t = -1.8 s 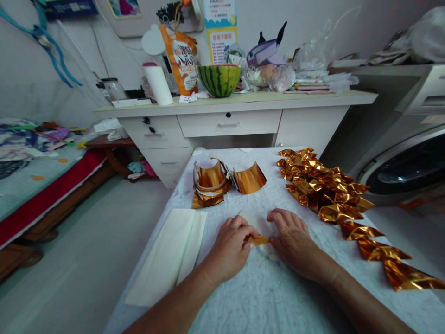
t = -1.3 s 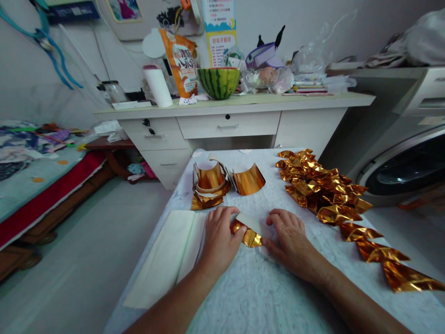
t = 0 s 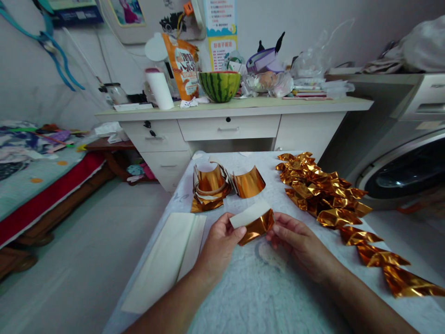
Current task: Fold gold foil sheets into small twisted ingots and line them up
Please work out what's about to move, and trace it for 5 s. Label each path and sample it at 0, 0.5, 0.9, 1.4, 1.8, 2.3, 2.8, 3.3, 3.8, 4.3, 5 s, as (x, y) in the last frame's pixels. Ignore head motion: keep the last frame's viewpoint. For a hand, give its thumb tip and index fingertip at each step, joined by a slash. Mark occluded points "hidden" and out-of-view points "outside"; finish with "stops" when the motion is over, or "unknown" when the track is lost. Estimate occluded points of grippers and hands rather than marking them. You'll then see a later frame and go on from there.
gold foil sheet with white backing: (253, 223) (263, 230) (263, 235) (260, 238) (259, 239) (259, 238) (256, 238) stops
left hand: (247, 227)/(242, 224) (241, 255)/(259, 227) (259, 253)/(264, 256) (261, 261)/(262, 265) (257, 259)/(260, 264) (257, 255)/(258, 260) (251, 258)/(252, 258) (248, 251)/(251, 258) (247, 252)/(248, 255) (245, 250)/(249, 256) (244, 253)/(250, 251)
right hand: (271, 228)/(267, 222) (273, 223)/(280, 220) (268, 227)/(272, 225) (269, 234)/(265, 240) (272, 248)/(261, 249) (263, 255)/(260, 253) (262, 251)/(264, 256) (260, 248)/(263, 254) (259, 246)/(262, 253) (260, 245)/(261, 252) (261, 245)/(260, 248)

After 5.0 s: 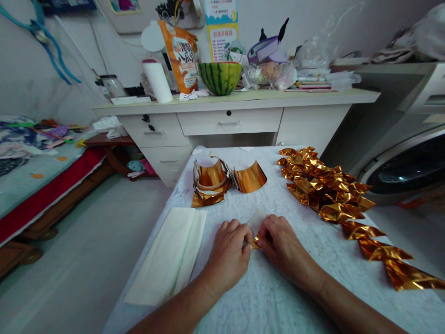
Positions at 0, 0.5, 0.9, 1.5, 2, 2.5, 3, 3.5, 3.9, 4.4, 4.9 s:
gold foil sheet with white backing: (255, 236) (257, 233) (258, 233) (259, 233) (261, 231) (258, 231) (258, 227) (260, 221) (260, 221) (261, 219) (264, 243)
left hand: (245, 247)/(251, 245) (247, 245)/(258, 241) (250, 244)/(259, 240) (249, 246)/(260, 241) (256, 246)/(259, 243) (252, 245)/(250, 228) (250, 243)/(250, 218) (251, 222)/(249, 222) (252, 222)/(249, 228) (253, 229)/(252, 218) (253, 242)/(263, 230)
right hand: (262, 239)/(262, 242) (261, 240)/(262, 235) (262, 241)/(260, 230) (270, 241)/(252, 215) (274, 220)/(272, 220) (270, 228)/(266, 217) (272, 223)/(277, 221) (271, 229)/(273, 224) (265, 234)/(266, 225) (262, 233)/(263, 213) (274, 220)/(271, 210)

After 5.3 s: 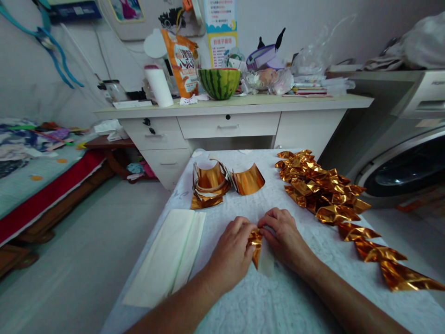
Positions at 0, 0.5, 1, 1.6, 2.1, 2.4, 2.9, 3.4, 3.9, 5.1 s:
left hand: (251, 245)/(261, 234) (251, 246)/(256, 239) (252, 246)/(255, 240) (247, 244)/(257, 234) (250, 246)/(263, 240) (251, 246)/(263, 238) (251, 244)/(261, 234) (252, 250)/(261, 235) (251, 253)/(256, 238) (249, 258)/(253, 259)
right hand: (263, 228)/(257, 229) (259, 224)/(259, 226) (263, 222)/(261, 214) (269, 220)/(265, 208) (285, 254)/(265, 241) (284, 262)/(266, 248) (276, 261)/(258, 261) (266, 265)/(261, 272) (263, 264)/(260, 270) (264, 256)/(262, 261)

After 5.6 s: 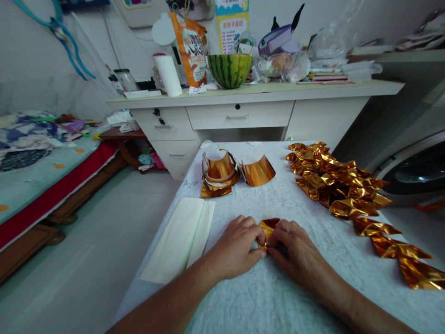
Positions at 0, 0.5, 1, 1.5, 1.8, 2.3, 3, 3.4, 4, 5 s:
left hand: (262, 251)/(263, 247) (260, 251)/(263, 247) (258, 250)/(264, 248) (262, 253)/(263, 248) (265, 248)/(263, 246) (264, 248)/(261, 234) (250, 222)/(251, 215) (246, 222)/(257, 212) (251, 220)/(261, 215) (263, 242)/(276, 235)
right hand: (273, 246)/(272, 251) (272, 247)/(272, 247) (284, 247)/(272, 227) (283, 216)/(275, 217) (279, 222)/(278, 227) (280, 227)/(282, 232) (279, 229)/(283, 235) (277, 227)/(277, 231) (279, 229)/(274, 232) (287, 246)/(270, 231)

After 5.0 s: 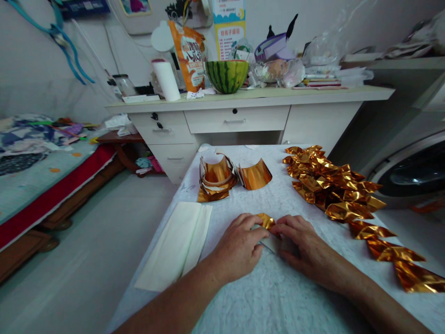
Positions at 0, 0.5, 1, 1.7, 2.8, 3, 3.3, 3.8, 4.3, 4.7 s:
left hand: (260, 246)/(273, 239) (265, 242)/(269, 237) (269, 250)/(272, 240) (272, 243)/(271, 248) (266, 239)/(268, 244) stops
right hand: (284, 251)/(267, 235) (276, 254)/(267, 237) (281, 248)/(270, 240) (280, 243)/(278, 244) (279, 238)/(275, 240) (279, 238)/(274, 238) (279, 238)/(273, 236) (279, 231)/(273, 236) (277, 233)/(273, 237) (275, 235)/(273, 238)

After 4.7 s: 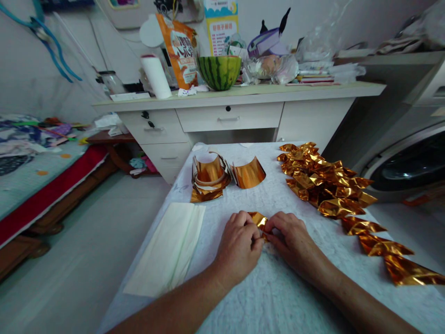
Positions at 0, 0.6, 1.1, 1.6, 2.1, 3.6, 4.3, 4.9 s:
left hand: (257, 238)/(260, 243) (255, 240)/(259, 241) (253, 242)/(259, 240) (253, 241)/(257, 231) (252, 241)/(256, 223) (247, 237)/(248, 246) (244, 244)/(252, 249) (254, 243)/(259, 242)
right hand: (269, 233)/(266, 236) (267, 235)/(266, 236) (272, 238)/(266, 236) (281, 244)/(266, 235) (271, 235)/(268, 239) (270, 243)/(264, 244) (271, 240)/(264, 245) (267, 240)/(262, 244)

